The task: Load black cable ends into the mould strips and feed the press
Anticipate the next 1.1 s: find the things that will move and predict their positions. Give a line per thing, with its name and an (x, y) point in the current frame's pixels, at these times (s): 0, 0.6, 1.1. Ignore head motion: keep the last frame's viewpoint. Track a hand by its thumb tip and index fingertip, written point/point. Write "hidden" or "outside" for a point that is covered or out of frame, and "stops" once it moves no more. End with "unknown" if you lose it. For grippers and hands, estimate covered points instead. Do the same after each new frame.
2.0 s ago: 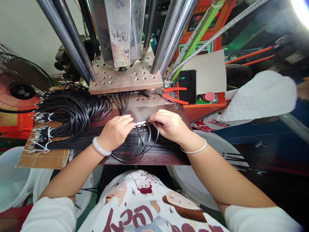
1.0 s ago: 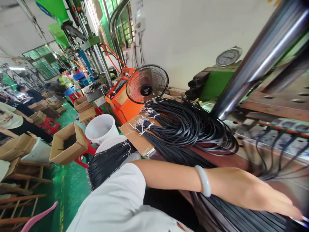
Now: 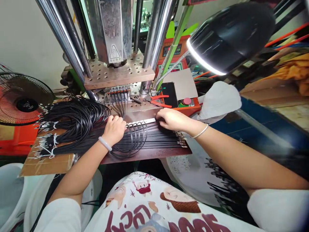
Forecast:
left hand: (126, 127)/(124, 127) (130, 127)/(128, 128) (116, 116)/(116, 112)
right hand: (161, 123)/(158, 122) (166, 127)/(166, 127) (154, 120)/(153, 122)

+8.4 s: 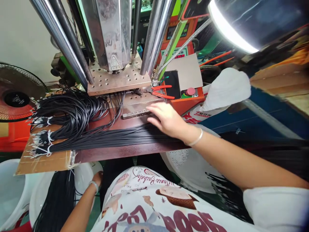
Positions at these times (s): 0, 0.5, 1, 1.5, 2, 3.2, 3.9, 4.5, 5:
metal mould strip: (138, 114) (143, 111) (143, 111) (143, 111) hidden (137, 122) (138, 122) (138, 122) (140, 122)
small set of black cables: hidden (152, 123) (155, 115) (150, 116) (133, 122) (140, 135) (137, 137) (139, 138) (139, 139)
left hand: (112, 174)/(112, 171) (129, 127)/(129, 125) (143, 126)/(134, 128) (147, 123)/(142, 125) (151, 111)/(152, 112) (133, 113)/(136, 116) (133, 117)/(138, 120) (131, 118)/(135, 121) (129, 120)/(133, 122)
right hand: (147, 120)/(144, 110) (183, 123)/(184, 113) (182, 124)/(186, 114) (166, 117)/(159, 112) unknown

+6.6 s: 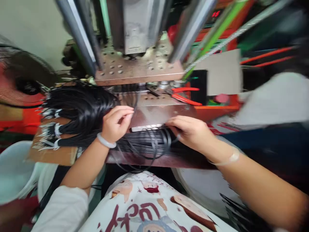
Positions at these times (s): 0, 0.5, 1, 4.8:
metal mould strip: (149, 128) (139, 135) hidden (136, 79)
small set of black cables: (150, 147) (134, 149) hidden (130, 109)
left hand: (133, 114)/(137, 114) (129, 148)/(114, 159) (131, 116)/(136, 116) (122, 84)/(129, 76)
right hand: (174, 128)/(169, 130) (135, 124)/(116, 111) unknown

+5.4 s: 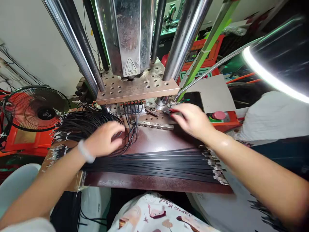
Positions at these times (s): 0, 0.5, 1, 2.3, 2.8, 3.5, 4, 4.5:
large tied black cable bundle: (84, 124) (84, 124) (84, 124) (70, 139) (60, 135) hidden hidden outside
left hand: (119, 144)/(123, 137) (104, 173)/(108, 164) (107, 172)/(117, 169) (48, 172)/(41, 159) (38, 122)/(46, 122) unknown
right hand: (178, 116)/(174, 112) (187, 176)/(181, 175) (194, 180)/(181, 175) (57, 146)/(54, 133) (70, 195)/(65, 174) (64, 195)/(52, 183) unknown

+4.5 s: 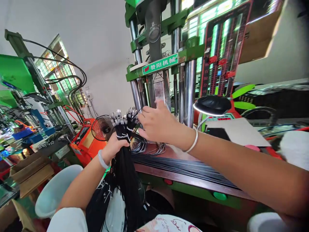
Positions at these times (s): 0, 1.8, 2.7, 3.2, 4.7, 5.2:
metal mould strip: (182, 142) (182, 142) (181, 147) (184, 149) (183, 146) (189, 147)
thin curved bunch of black cables: (139, 146) (139, 146) (143, 143) (144, 144) (142, 140) (142, 140)
right hand: (136, 128)/(137, 124) outside (189, 150)/(186, 150) (134, 157)/(132, 147) (192, 148)/(191, 149) (226, 154)/(226, 149)

